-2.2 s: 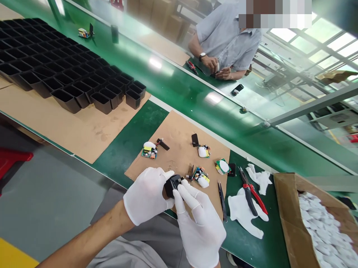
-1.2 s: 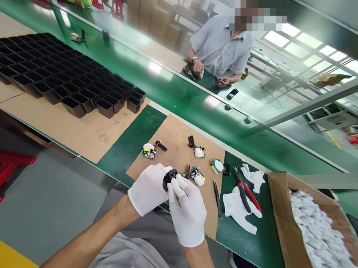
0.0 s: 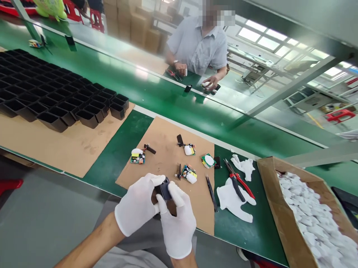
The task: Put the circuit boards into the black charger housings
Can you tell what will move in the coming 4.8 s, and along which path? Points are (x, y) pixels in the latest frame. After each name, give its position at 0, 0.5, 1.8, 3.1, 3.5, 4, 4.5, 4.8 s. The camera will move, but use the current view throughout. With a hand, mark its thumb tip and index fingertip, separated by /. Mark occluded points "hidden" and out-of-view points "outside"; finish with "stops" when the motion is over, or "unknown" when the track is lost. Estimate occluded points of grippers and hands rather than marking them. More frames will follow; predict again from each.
black charger housing with circuit board: (164, 191) (164, 189) (164, 187) (171, 188) (167, 188) (167, 188) (179, 190) (185, 191)
left hand: (156, 193)/(164, 179) (154, 190)/(164, 178) (160, 190)/(161, 175) (160, 198)/(156, 165) (147, 184)/(149, 163) (148, 183)/(151, 166) stops
right hand: (164, 193)/(168, 182) (165, 194)/(162, 183) (166, 192)/(164, 189) (173, 192)/(172, 184) (167, 192)/(169, 181) (171, 192)/(171, 181) unknown

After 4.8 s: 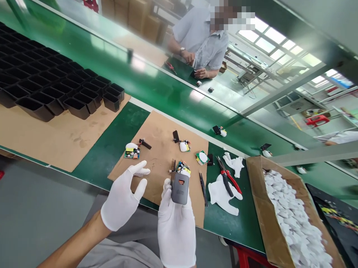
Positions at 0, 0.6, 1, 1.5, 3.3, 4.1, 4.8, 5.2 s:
black charger housing with circuit board: (180, 188) (167, 182) (194, 149) (188, 110) (118, 82) stops
black charger housing: hidden hidden hidden hidden (160, 175) (158, 182) (161, 175) (161, 175)
circuit board with black plug cap: (184, 146) (184, 146) (184, 146) (184, 146) hidden (172, 191) hidden hidden
circuit board with black plug cap: (222, 132) (222, 132) (222, 132) (222, 132) (222, 132) (222, 132) (161, 96) (177, 115)
left hand: (142, 178)/(145, 163) (150, 190)/(156, 168) (182, 154)/(184, 147) (187, 116)/(184, 111) (151, 183)/(159, 170) (155, 188)/(157, 174) (166, 99)/(162, 92) (177, 120)/(179, 112)
right hand: (182, 196)/(176, 178) (163, 185)/(166, 186) (192, 144)/(192, 143) (200, 126)/(201, 123) unknown

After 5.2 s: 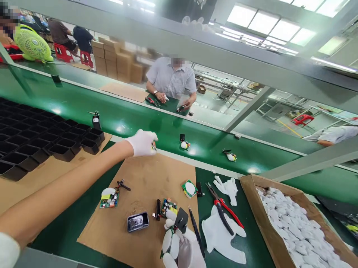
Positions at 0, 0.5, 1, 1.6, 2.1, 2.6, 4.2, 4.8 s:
black charger housing: (138, 222) (138, 222) (134, 225) (130, 239) (128, 239) (127, 241) (153, 233) (134, 236)
circuit board with black plug cap: hidden (164, 244) (151, 260) (138, 235) (136, 235) (133, 234) hidden (137, 232)
circuit board with black plug cap: (153, 146) (149, 183) stops
left hand: (154, 151)/(155, 143) (126, 232)/(122, 214) (135, 234)/(134, 207) (129, 245)/(136, 216) (127, 243)/(137, 216) (130, 248)/(138, 217) (134, 249)/(128, 222) (131, 228)/(129, 220)

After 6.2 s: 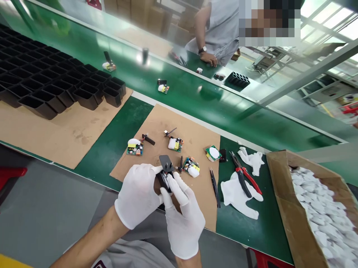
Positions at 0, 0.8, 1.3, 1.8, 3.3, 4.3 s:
black charger housing: (164, 181) (159, 181) (160, 181) (162, 180) (217, 200) (167, 185)
left hand: (158, 180)/(162, 172) (155, 177)/(159, 170) (155, 177)/(160, 167) (154, 176)/(156, 180) (166, 193)/(164, 172) (164, 182)/(161, 173)
right hand: (168, 188)/(170, 175) (167, 189)/(162, 173) (166, 187)/(161, 173) (168, 188)/(172, 179) (215, 199)/(199, 182) (168, 188)/(175, 176)

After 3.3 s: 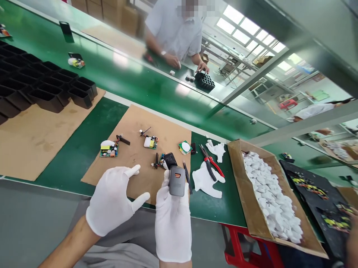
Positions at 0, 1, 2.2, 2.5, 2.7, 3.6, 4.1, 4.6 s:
black charger housing: (177, 181) (135, 175) (130, 165) (173, 112) (177, 102) (146, 76) stops
circuit board with black plug cap: (109, 149) (109, 149) (109, 149) (109, 149) (111, 147) (149, 144) (152, 154) (151, 155)
left hand: (142, 187)/(139, 167) (140, 176)/(137, 169) (135, 176)/(137, 172) (119, 159)/(114, 149) (117, 151)/(110, 137) (117, 136)/(108, 115) (94, 97)/(82, 88) (85, 89)/(87, 80)
right hand: (183, 183)/(171, 172) (144, 181)/(149, 170) (142, 179)/(139, 166) (175, 117)/(179, 112) (178, 96)/(181, 96) (138, 146)/(148, 140) (143, 157)/(155, 148) (143, 158)/(154, 150)

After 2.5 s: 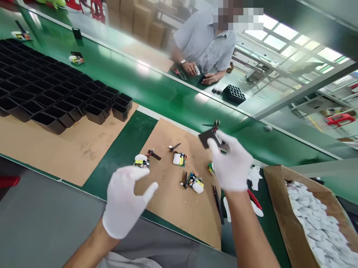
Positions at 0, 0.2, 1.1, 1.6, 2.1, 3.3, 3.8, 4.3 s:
black charger housing: (209, 138) (208, 122) (197, 112) stops
circuit board with black plug cap: (142, 161) (142, 164) (182, 169) (183, 179) (183, 180) hidden (194, 184) (189, 185)
row of three black housings: (122, 106) (122, 106) (122, 106) (122, 106) (125, 108) (150, 162) stops
row of four black housings: (100, 109) (100, 109) (100, 109) (100, 109) (100, 109) (106, 106) (124, 132) (128, 141)
left hand: (150, 179)/(148, 170) (146, 169)/(142, 155) (153, 158)/(147, 138) (130, 115)/(121, 106) (123, 107)/(125, 98) (104, 115)/(118, 92) (118, 142)/(133, 116) (136, 184)/(124, 159)
right hand: (208, 141)/(212, 135) (208, 116)/(212, 116) (173, 171)/(180, 163) (176, 182)/(186, 172) (175, 184)/(184, 174) unknown

